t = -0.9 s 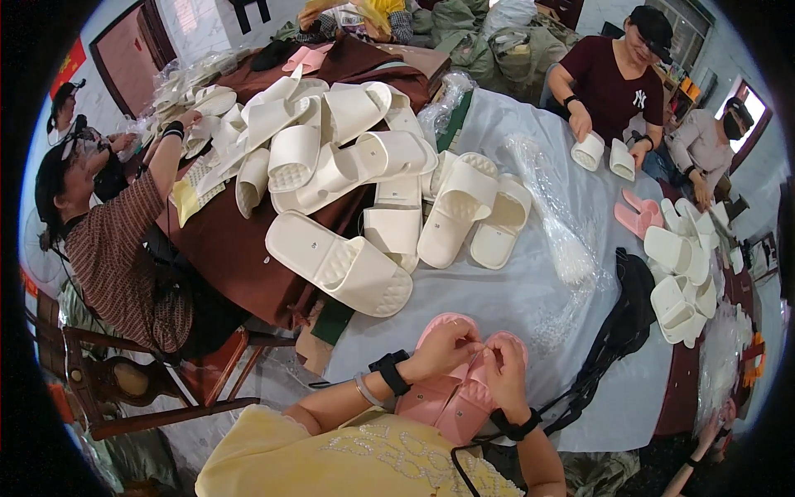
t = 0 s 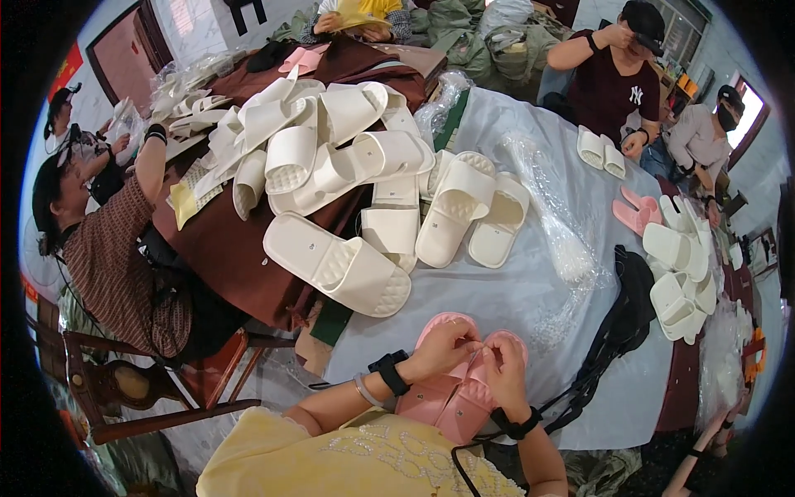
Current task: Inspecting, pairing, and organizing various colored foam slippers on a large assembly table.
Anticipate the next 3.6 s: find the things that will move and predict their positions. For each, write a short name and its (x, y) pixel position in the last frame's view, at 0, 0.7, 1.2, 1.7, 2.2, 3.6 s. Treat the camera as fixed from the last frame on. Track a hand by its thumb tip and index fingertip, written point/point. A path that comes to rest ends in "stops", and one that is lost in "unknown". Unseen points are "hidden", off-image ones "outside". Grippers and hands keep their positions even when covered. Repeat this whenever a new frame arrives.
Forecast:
left hand: (476, 347)/(476, 340) (479, 346)/(476, 340) (478, 346)/(476, 339) (478, 342)/(475, 339) (476, 344)/(474, 338) (462, 327)/(465, 327)
right hand: (488, 351)/(491, 348) (488, 351)/(491, 349) (488, 351)/(491, 348) (488, 351)/(490, 348) (486, 351)/(492, 351) (507, 345)/(508, 343)

